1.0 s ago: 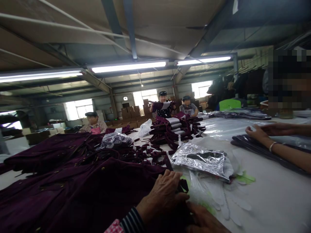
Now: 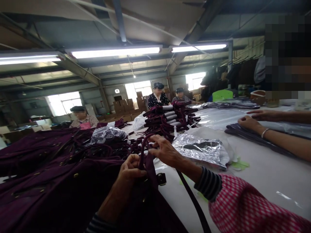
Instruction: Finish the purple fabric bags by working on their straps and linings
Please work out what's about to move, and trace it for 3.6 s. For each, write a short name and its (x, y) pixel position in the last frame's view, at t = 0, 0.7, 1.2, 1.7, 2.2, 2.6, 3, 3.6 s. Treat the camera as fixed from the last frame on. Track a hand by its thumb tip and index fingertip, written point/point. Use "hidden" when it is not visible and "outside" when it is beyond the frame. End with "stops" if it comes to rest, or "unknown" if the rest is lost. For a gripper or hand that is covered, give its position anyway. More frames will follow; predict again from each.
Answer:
purple fabric bag with tan lining: (121, 201) (129, 205) (118, 209) (114, 196) (107, 203) (107, 211) (111, 200) outside
left hand: (145, 173)/(140, 162) (124, 163)/(117, 162) (108, 191)/(119, 189) (171, 170)/(162, 171) (147, 171)/(142, 174) (146, 165)/(141, 174) (145, 165)/(140, 175) (142, 151)/(140, 157)
right hand: (150, 152)/(145, 142) (177, 198)/(175, 200) outside outside/(154, 232) (168, 184)/(163, 173) (161, 189)/(155, 179) (158, 173)/(150, 164) outside

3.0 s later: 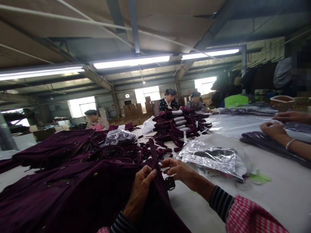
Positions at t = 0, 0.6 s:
purple fabric bag with tan lining: (121, 201) outside
left hand: (157, 168)/(152, 177) (153, 154)/(151, 159)
right hand: (169, 177)/(161, 167) outside

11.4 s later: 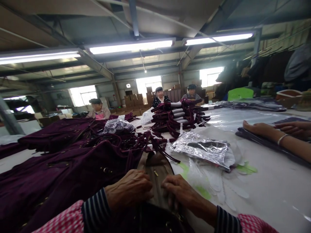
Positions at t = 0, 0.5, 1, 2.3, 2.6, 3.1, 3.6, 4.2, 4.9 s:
purple fabric bag with tan lining: (143, 201) (143, 193) (143, 185) (151, 199) (150, 201) (151, 207) (150, 207) (148, 208) (153, 195)
small green sticker: hidden hidden hidden (177, 165) (181, 174) (166, 172) hidden hidden hidden
left hand: (153, 191)/(145, 194) (149, 196)/(153, 192) (150, 185)/(153, 185) (153, 195)/(159, 186) (146, 194)/(157, 190) (146, 192)/(155, 189) (147, 189)/(156, 188) (152, 191)/(155, 190) (149, 174)/(154, 177)
right hand: (164, 186)/(162, 192) (159, 174)/(156, 176) (161, 178)/(158, 179) (174, 169)/(174, 170) (182, 166)/(182, 169) (171, 172)/(172, 176) (157, 181)/(159, 182) (164, 196)/(163, 196) (162, 187)/(161, 183)

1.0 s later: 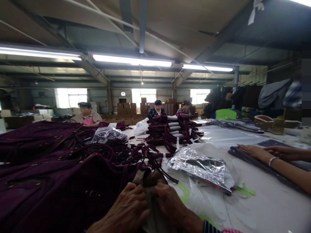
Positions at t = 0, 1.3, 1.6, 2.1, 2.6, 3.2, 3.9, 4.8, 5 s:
purple fabric bag with tan lining: (138, 210) (148, 230) (146, 232) outside outside outside (150, 224) stops
small green sticker: hidden (178, 184) (180, 194) (167, 192) hidden hidden hidden hidden hidden
left hand: (149, 210)/(152, 210) (150, 223)/(159, 210) (142, 222)/(156, 216) (142, 220)/(153, 216) (144, 215)/(154, 214) (149, 218)/(153, 216) (147, 194)/(151, 199) (148, 193)/(152, 195) (147, 190)/(148, 189)
right hand: (160, 199)/(156, 202) (175, 188)/(175, 190) (181, 184)/(181, 188) (172, 192)/(173, 197) (155, 203)/(157, 205) (165, 225)/(163, 224) (161, 213)/(160, 207) (161, 221)/(158, 211) (158, 203)/(157, 199)

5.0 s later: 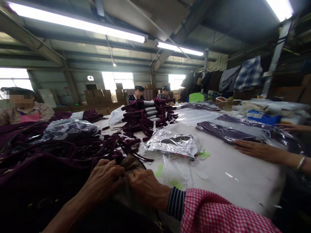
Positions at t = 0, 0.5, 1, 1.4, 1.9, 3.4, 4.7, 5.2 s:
purple fabric bag with tan lining: (124, 207) (124, 206) (122, 209) (121, 210) (123, 207) (119, 221) (116, 211) (119, 203)
left hand: (121, 178)/(123, 177) (125, 176)/(128, 176) (126, 174)/(127, 175) (126, 175)/(128, 176) (126, 175)/(128, 176) (124, 171)/(124, 173) stops
right hand: (133, 186)/(132, 183) (133, 182)/(129, 178) (173, 159)/(179, 163) (177, 163)/(182, 168) (163, 140)/(166, 141) (142, 184)/(142, 188) (142, 181)/(142, 185) (140, 183)/(140, 184)

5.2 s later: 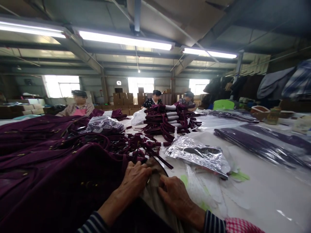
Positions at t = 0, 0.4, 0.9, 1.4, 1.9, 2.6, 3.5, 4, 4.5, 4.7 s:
purple fabric bag with tan lining: (141, 204) (136, 193) (133, 196) (130, 190) (135, 178) (140, 222) (139, 221) (138, 209) (136, 204) (138, 207)
purple strap with white tag: hidden hidden hidden hidden (152, 144) (174, 213) (167, 204) (173, 169) (172, 171) (171, 172)
left hand: (147, 174)/(150, 178) (151, 173)/(151, 174) (155, 172)/(156, 176) (154, 174)/(155, 180) (155, 177)/(156, 181) (152, 167)/(151, 172) (151, 166)/(152, 172) (150, 164)/(150, 169) stops
right hand: (162, 190)/(161, 191) (162, 179)/(160, 178) (154, 169)/(156, 166) (161, 137)/(159, 137) (159, 146)/(154, 142) (195, 223)/(169, 211) (167, 199)/(161, 200) (160, 150)/(158, 153) (155, 151)/(155, 153) (155, 151)/(156, 155)

